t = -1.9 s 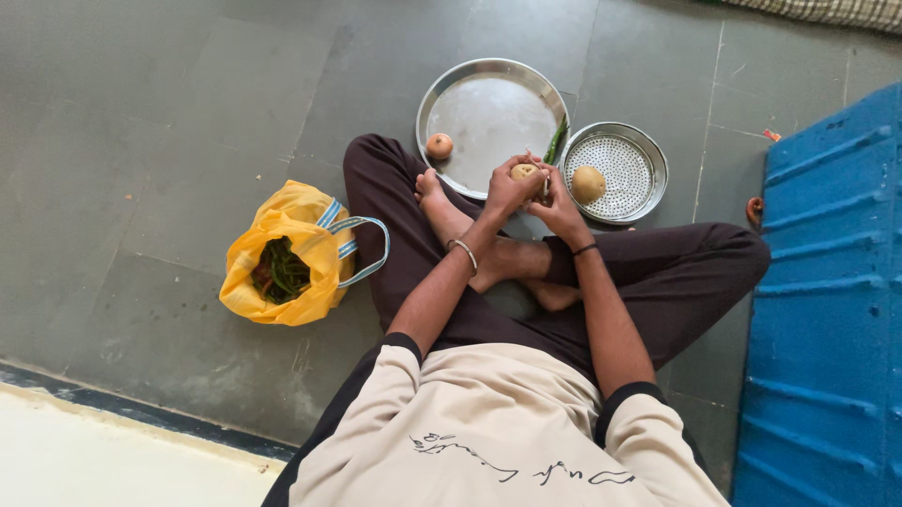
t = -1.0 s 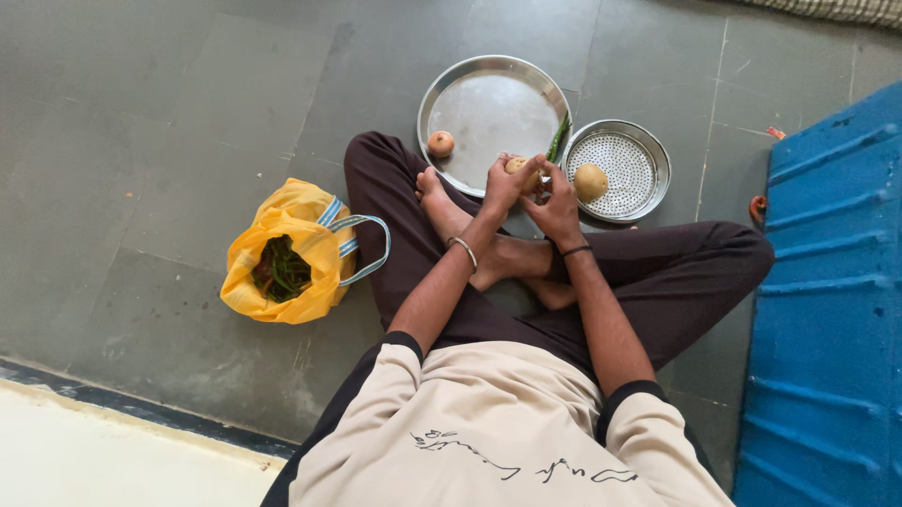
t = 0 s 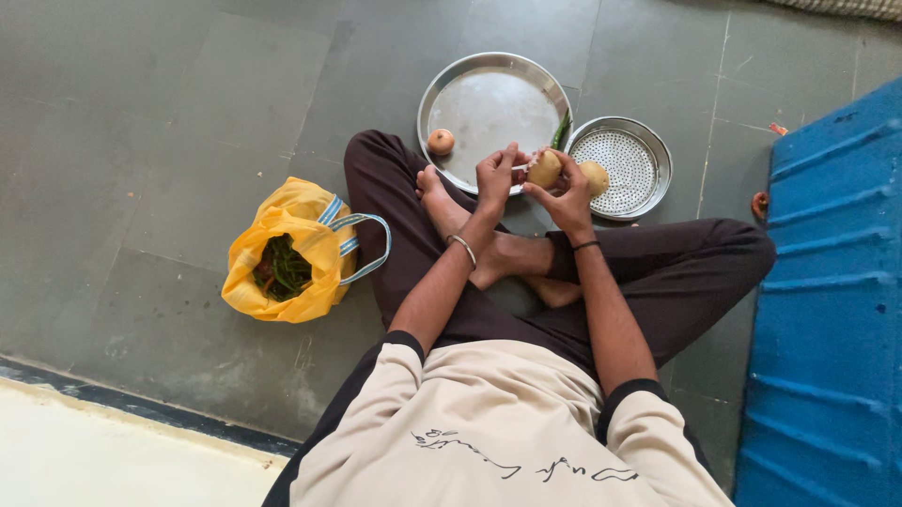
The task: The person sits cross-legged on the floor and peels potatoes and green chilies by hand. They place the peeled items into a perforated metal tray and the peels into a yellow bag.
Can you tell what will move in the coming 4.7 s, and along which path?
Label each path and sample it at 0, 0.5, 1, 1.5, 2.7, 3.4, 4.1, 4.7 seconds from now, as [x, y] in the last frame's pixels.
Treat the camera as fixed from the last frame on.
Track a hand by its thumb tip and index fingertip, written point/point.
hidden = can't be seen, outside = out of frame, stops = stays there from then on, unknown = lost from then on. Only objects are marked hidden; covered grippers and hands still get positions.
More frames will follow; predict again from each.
small metal peeler: [521, 166] [525, 180] [531, 179] hidden [528, 168] [516, 198] [518, 184] [525, 182]
left hand: [515, 147]/[526, 156] [522, 156]/[531, 173] [530, 169]/[530, 161] [525, 155]/[534, 164] [535, 161]/[539, 163] [512, 144]/[539, 169] [512, 142]/[537, 164] [528, 143]/[539, 157]
right hand: [525, 187]/[547, 151] [522, 202]/[537, 163] [522, 197]/[541, 168] [525, 192]/[539, 164] [534, 194]/[547, 159] [522, 201]/[541, 164] [520, 189]/[544, 154] [526, 185]/[552, 151]

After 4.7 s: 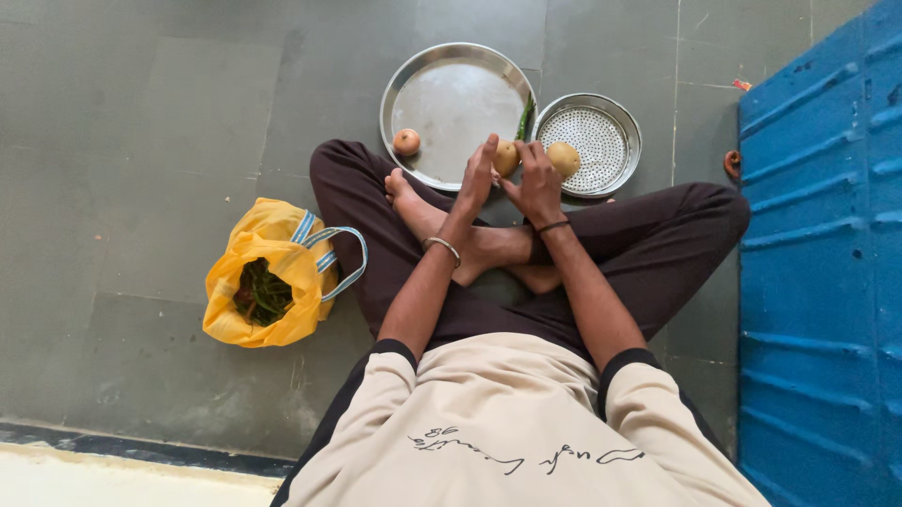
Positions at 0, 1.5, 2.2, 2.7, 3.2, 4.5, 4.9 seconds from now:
light brown potato: [506, 159] [508, 139] [522, 156] [516, 154] [521, 159] [519, 163] [512, 168]
left hand: [491, 137]/[505, 150] [478, 129]/[508, 130] [531, 170]/[517, 134] [506, 153]/[514, 133] [522, 168]/[518, 137] [516, 171]/[512, 150] [509, 167]/[511, 150]
right hand: [495, 180]/[515, 143] [498, 159]/[523, 117] [510, 170]/[528, 136] [503, 167]/[527, 135] [506, 171]/[524, 140] [512, 180]/[530, 147] [506, 186]/[524, 152]

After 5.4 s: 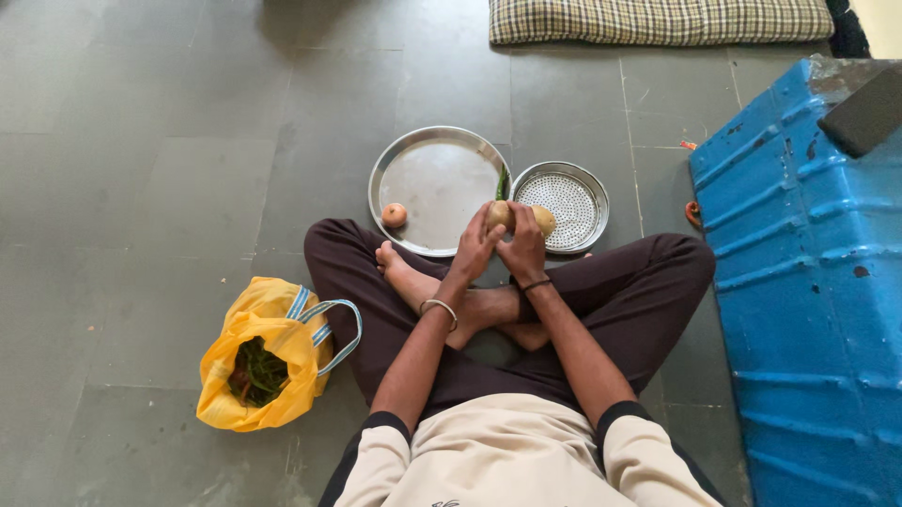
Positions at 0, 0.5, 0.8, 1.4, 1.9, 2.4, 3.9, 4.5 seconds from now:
right hand: [490, 230]/[505, 202] [487, 234]/[502, 205] [487, 237]/[501, 208] [483, 233]/[498, 201] [482, 230]/[496, 202] [482, 229]/[503, 203] [499, 217]/[510, 203] [502, 215]/[510, 204]

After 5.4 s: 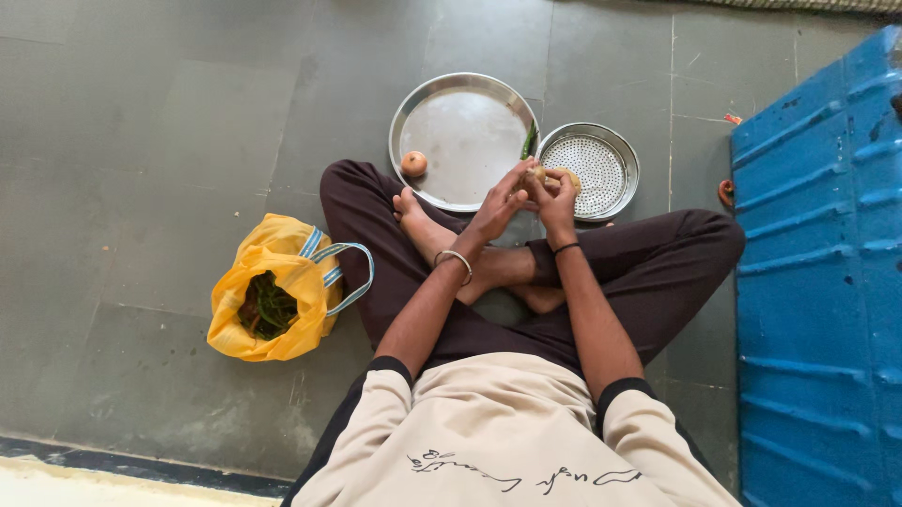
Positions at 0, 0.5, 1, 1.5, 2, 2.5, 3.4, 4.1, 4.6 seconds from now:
right hand: [536, 177]/[539, 172] [535, 178]/[535, 177] [538, 177]/[534, 177] [543, 175]/[527, 177] [533, 180]/[530, 175] [530, 183]/[537, 177] [517, 188]/[536, 174] [524, 188]/[538, 174] [528, 196]/[538, 177]

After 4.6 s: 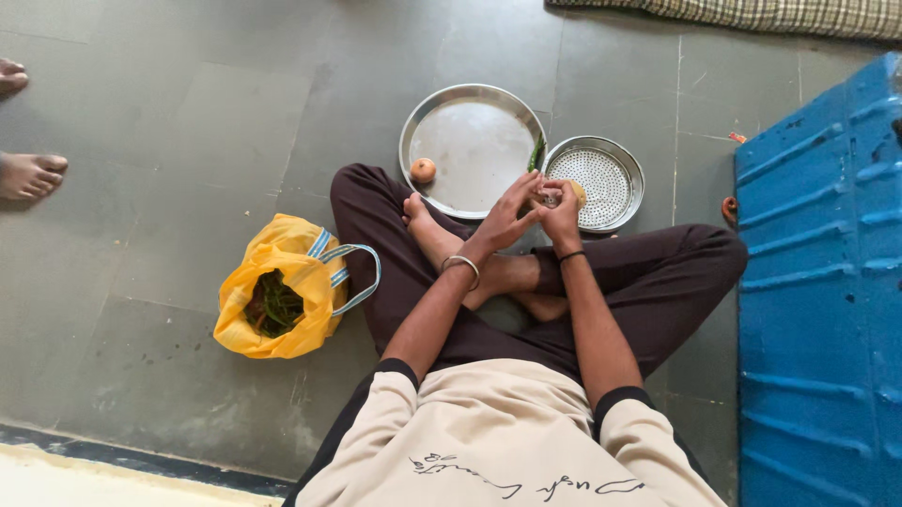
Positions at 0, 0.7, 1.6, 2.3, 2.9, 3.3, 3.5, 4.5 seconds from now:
small metal peeler: [545, 194] [545, 188] [538, 190] [538, 182] [536, 170] [534, 180] [540, 181] hidden
left hand: [543, 206]/[535, 172] [539, 211]/[528, 172] [522, 186]/[528, 180] [522, 189]/[529, 170] [532, 198]/[536, 169] [533, 198]/[531, 165] [531, 192]/[529, 166] [541, 204]/[530, 166]
right hand: [534, 200]/[545, 180] [532, 193]/[543, 181] [524, 195]/[531, 186] [538, 185]/[533, 183] [544, 181]/[542, 185] [541, 181]/[536, 181] [539, 187]/[533, 185] [547, 183]/[538, 184]

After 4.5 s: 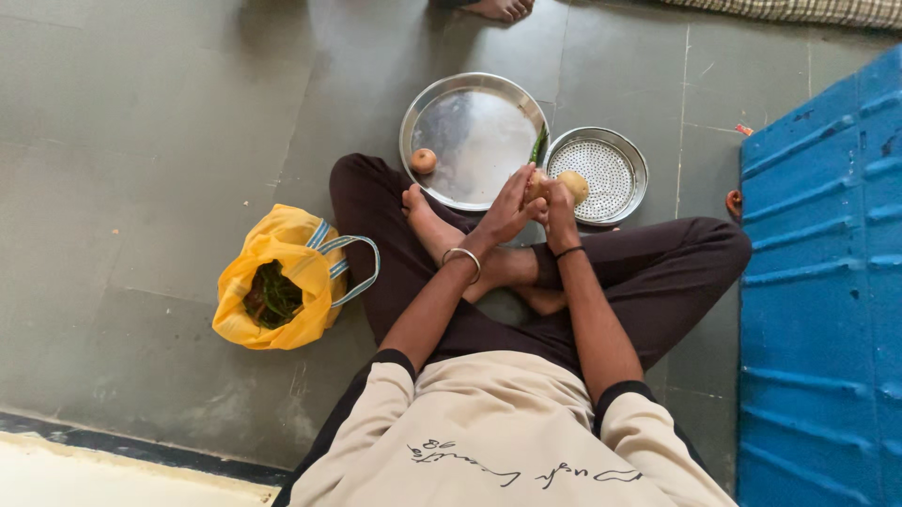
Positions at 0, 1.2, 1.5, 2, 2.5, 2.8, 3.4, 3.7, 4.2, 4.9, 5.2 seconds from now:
light brown potato: [536, 186] [531, 185] [528, 188] [526, 189] [528, 190] [529, 199] [525, 201] [526, 201] [528, 198] [530, 188] [528, 189]
small metal peeler: hidden [539, 167] [536, 174] [531, 179] [533, 174] [534, 185] [532, 184] [532, 187] [532, 184] [539, 174] [539, 174]
left hand: [542, 201]/[532, 163] [538, 192]/[524, 156] [539, 194]/[527, 158] [538, 190]/[530, 162] [537, 193]/[529, 171] [542, 199]/[529, 170] [528, 185]/[525, 175] [538, 195]/[527, 172] [534, 191]/[529, 174] stops
right hand: [548, 180]/[539, 181] [544, 180]/[535, 176] [536, 182]/[529, 182] [539, 183]/[528, 180] [543, 183]/[529, 181] [532, 187]/[529, 188] [538, 187]/[526, 185] [532, 188]/[526, 187] [535, 189]/[526, 186] [538, 183]/[533, 184] [543, 185]/[532, 184]

